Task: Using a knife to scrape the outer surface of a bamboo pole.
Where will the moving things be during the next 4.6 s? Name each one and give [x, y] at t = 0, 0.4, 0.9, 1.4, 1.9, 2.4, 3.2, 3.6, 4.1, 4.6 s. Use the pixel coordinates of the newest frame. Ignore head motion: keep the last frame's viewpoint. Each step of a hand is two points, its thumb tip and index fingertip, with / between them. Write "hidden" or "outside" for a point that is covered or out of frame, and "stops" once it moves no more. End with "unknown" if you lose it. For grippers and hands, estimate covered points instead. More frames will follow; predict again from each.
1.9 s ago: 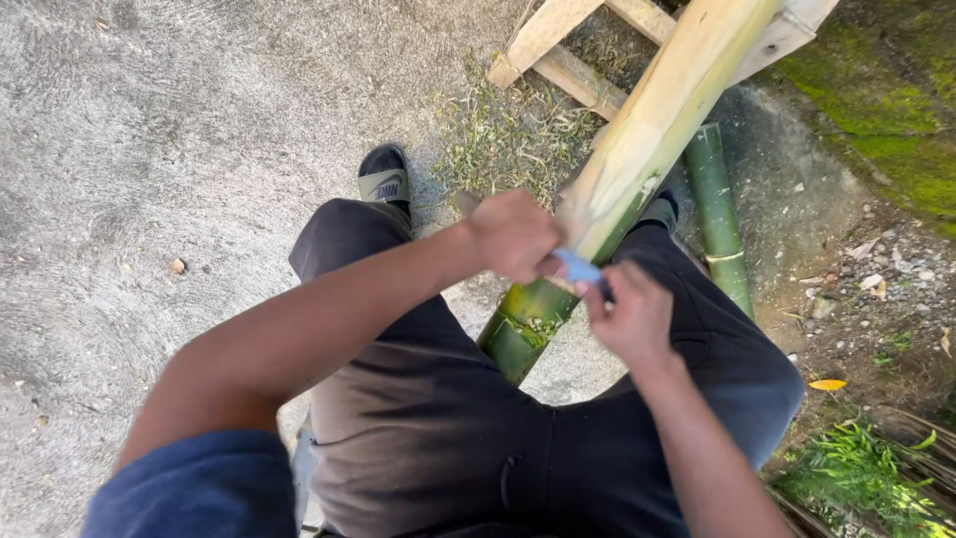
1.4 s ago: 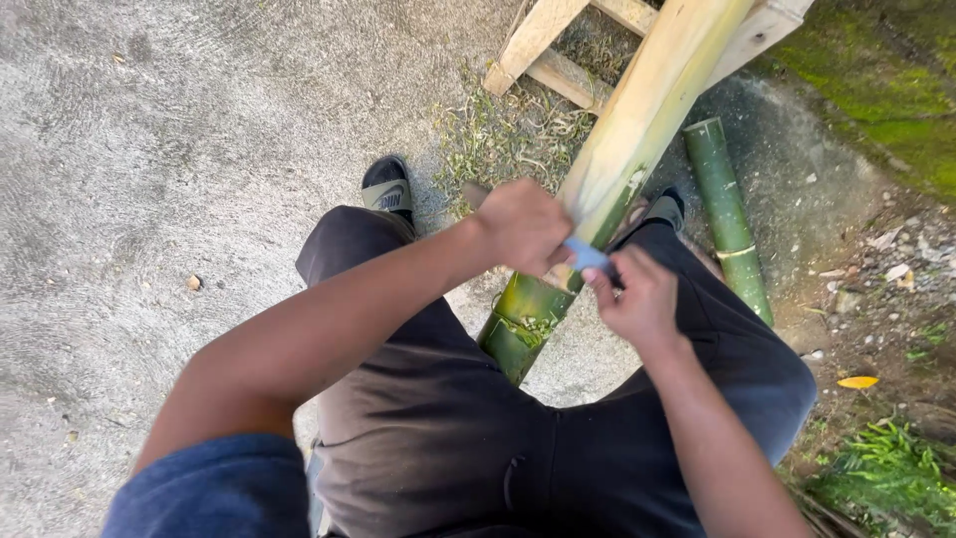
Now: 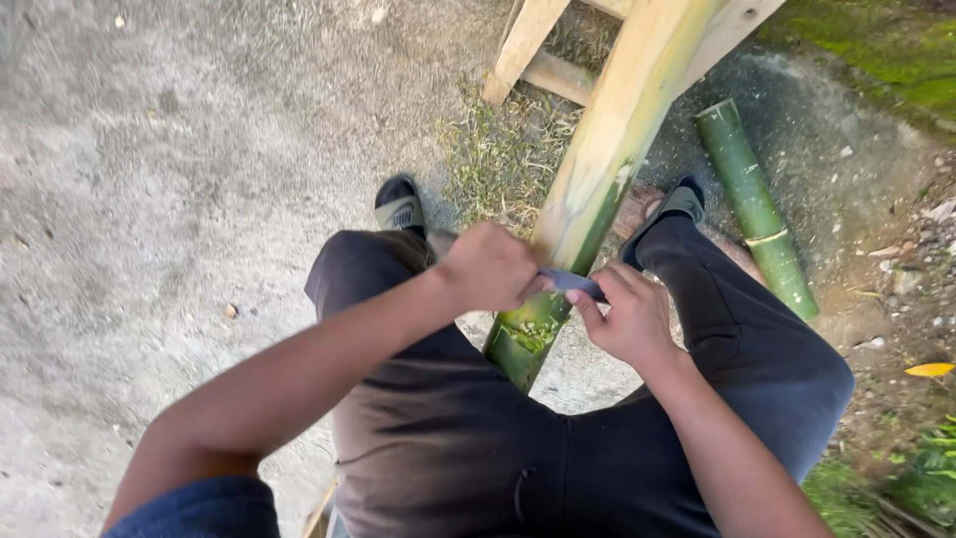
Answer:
knife with wooden handle: [526, 272] [702, 121] [750, 111] [603, 150] [599, 153] [595, 160] [583, 181] [579, 187] [568, 204] [561, 218]
left hand: [541, 288]/[514, 268] [601, 240]/[587, 184] [663, 255]/[639, 226] [661, 145]/[605, 125] [632, 180]/[586, 155] [626, 186]/[582, 159] [625, 204]/[576, 182] [620, 209]/[574, 191] [614, 226]/[566, 207] [602, 236]/[560, 224]
right hand: [569, 293]/[591, 286] [693, 193]/[692, 206] [729, 155]/[720, 178] [645, 178]/[661, 178] [644, 178]/[664, 183] [635, 186]/[655, 192] [630, 207]/[650, 207] [625, 213]/[645, 213] [614, 230]/[636, 228] [609, 243]/[630, 246]

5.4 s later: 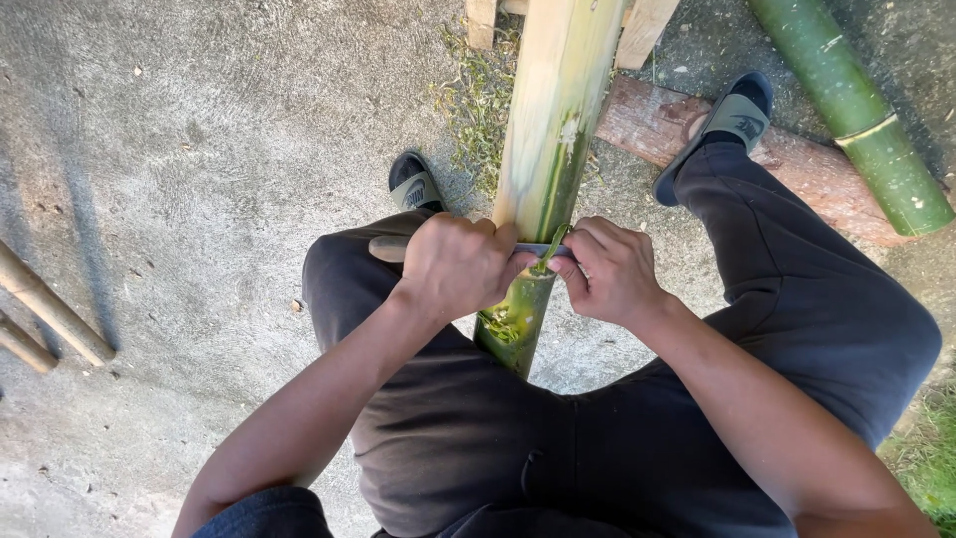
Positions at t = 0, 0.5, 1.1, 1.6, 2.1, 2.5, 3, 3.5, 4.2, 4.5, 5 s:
knife with wooden handle: [490, 250] [490, 252] [493, 244] [491, 229] [525, 174] [547, 71] [542, 75] [538, 80] [543, 74] [546, 103] [551, 95]
left hand: [534, 259]/[493, 253] [535, 259]/[496, 253] [541, 255]/[493, 250] [535, 243]/[491, 240] [570, 182]/[517, 184] [600, 76]/[536, 72] [600, 86]/[538, 81] [598, 89]/[542, 75] [594, 83]/[543, 72] [596, 109]/[541, 104] [596, 103]/[546, 98]
right hand: [553, 258]/[572, 256] [554, 260]/[571, 257] [558, 251]/[577, 249] [554, 254]/[570, 256] [589, 189]/[613, 188] [612, 92]/[639, 91] [606, 98]/[640, 101] [606, 101]/[636, 109] [613, 87]/[640, 99] [613, 118]/[641, 127] [618, 111]/[648, 117]

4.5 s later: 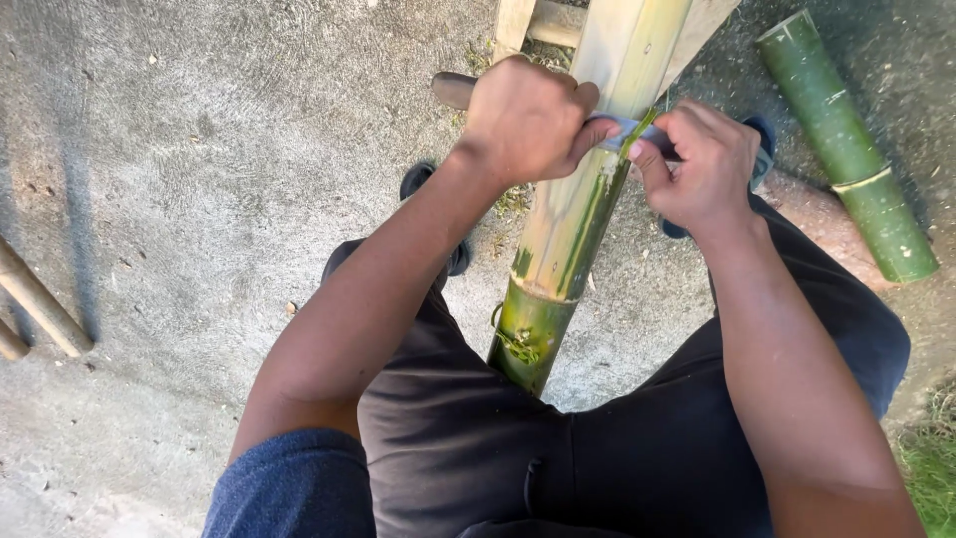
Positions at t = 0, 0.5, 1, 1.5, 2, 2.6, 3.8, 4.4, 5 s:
knife with wooden handle: [568, 118] [573, 111] [568, 106] [571, 112] [565, 140] [557, 177] [555, 182] [560, 162] [559, 167]
left hand: [621, 129]/[562, 119] [622, 123]/[568, 113] [625, 114]/[576, 97] [618, 125]/[571, 119] [615, 138]/[564, 134] [601, 191]/[548, 185] [598, 190]/[541, 185] [604, 177]/[557, 170] [607, 179]/[551, 175]
right hand: [635, 138]/[663, 149] [642, 132]/[671, 139] [636, 131]/[669, 139] [629, 140]/[655, 141] [623, 165]/[653, 171] [619, 192]/[646, 198] [611, 189]/[639, 196] [613, 180]/[644, 185] [618, 189]/[638, 196]

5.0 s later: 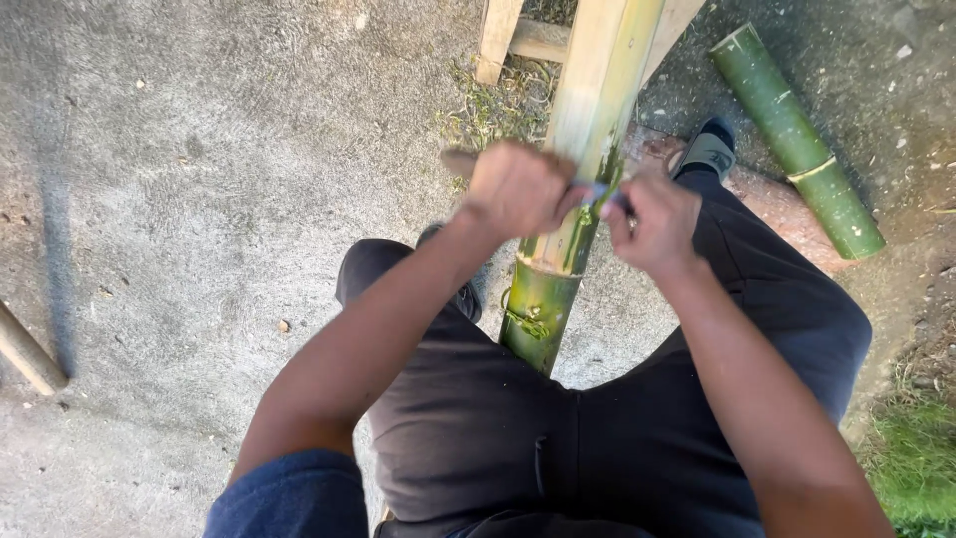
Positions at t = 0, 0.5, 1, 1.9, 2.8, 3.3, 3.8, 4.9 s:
knife with wooden handle: [550, 182] [559, 180] [555, 187] [552, 165] [549, 206] [559, 184] [546, 219] [552, 211]
left hand: [593, 192]/[543, 189] [596, 189]/[547, 185] [597, 195]/[550, 191] [599, 176]/[555, 173] [592, 215]/[552, 207] [602, 193]/[551, 193] [584, 222]/[542, 216] [592, 219]/[550, 216]
right hand: [602, 202]/[620, 207] [608, 197]/[632, 206] [602, 201]/[631, 209] [608, 190]/[630, 196] [605, 214]/[628, 219] [609, 199]/[635, 205] [597, 230]/[620, 235] [602, 222]/[626, 226]

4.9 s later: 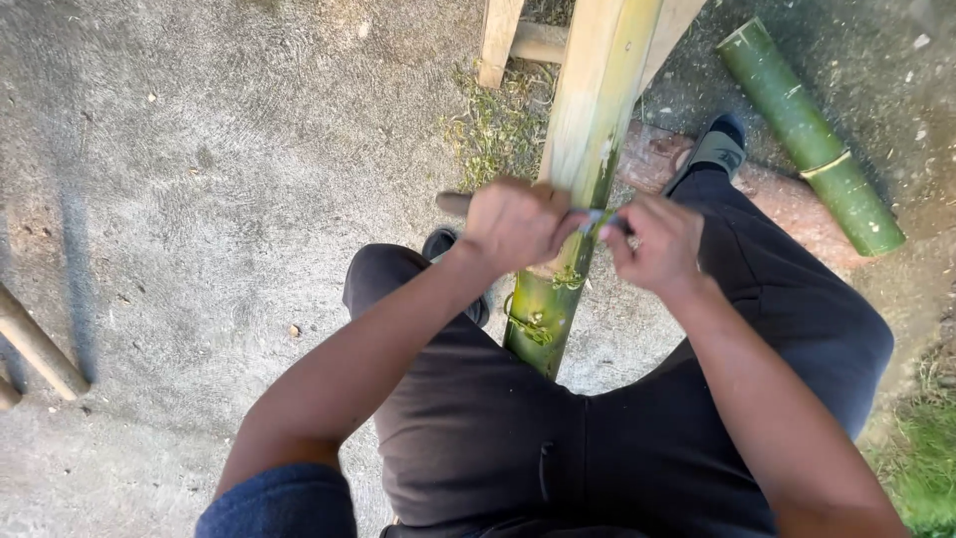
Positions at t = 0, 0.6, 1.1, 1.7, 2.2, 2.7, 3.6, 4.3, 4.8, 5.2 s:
knife with wooden handle: [547, 215] [541, 236] [540, 216] [549, 169] [568, 92] [533, 235] [544, 202] [529, 271] [756, 73] [739, 105]
left hand: [587, 224]/[545, 220] [579, 239]/[543, 232] [582, 223]/[541, 218] [589, 176]/[545, 173] [608, 99]/[566, 93] [569, 236]/[536, 233] [577, 209]/[542, 201] [547, 280]/[508, 272] [719, 178]/[700, 110] [736, 183]/[736, 138]
right hand: [598, 226]/[623, 230] [591, 237]/[616, 241] [593, 226]/[616, 227] [601, 178]/[629, 185] [620, 112]/[647, 121] [586, 243]/[608, 246] [596, 212]/[618, 218] [591, 280]/[603, 274] [799, 158]/[758, 156] [740, 105]/[717, 122]

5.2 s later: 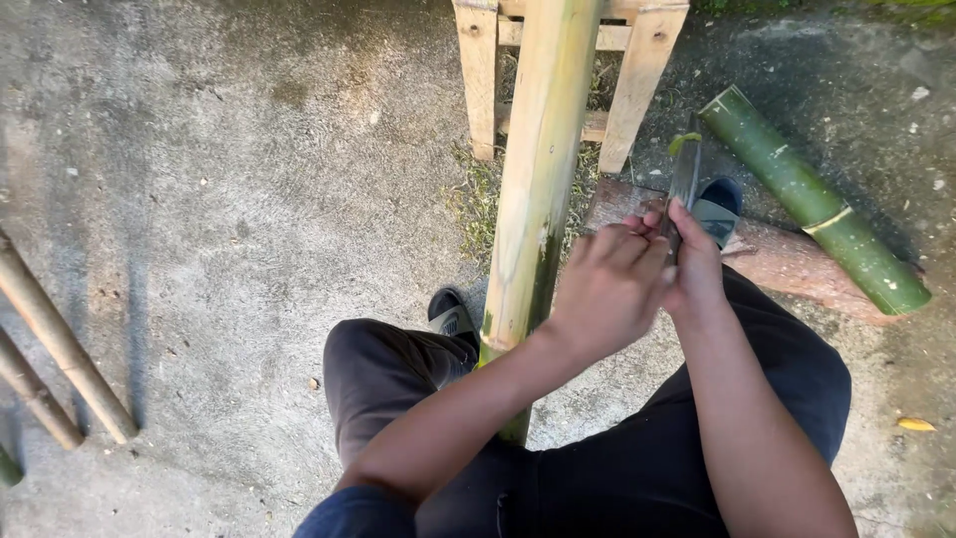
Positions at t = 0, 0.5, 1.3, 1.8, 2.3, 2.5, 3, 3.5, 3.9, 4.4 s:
knife with wooden handle: [678, 202] [640, 207] [640, 192] [592, 226] [499, 185] [504, 185] [502, 199] [503, 177] [503, 196] [499, 202]
left hand: [666, 278]/[660, 240] [464, 179]/[463, 180] [491, 189]/[485, 181] [592, 274]/[551, 263] [509, 198]/[448, 202] [511, 192]/[449, 194] [509, 210]/[448, 210] [512, 186]/[459, 184] [507, 208]/[457, 209] [505, 217]/[458, 212]
right hand: [679, 202]/[661, 216] [633, 196]/[621, 210] [629, 197]/[608, 213] [588, 272]/[549, 253] [547, 147]/[574, 169] [559, 149]/[573, 179] [565, 170]/[576, 194] [563, 147]/[572, 170] [561, 168]/[572, 195] [560, 183]/[571, 209]

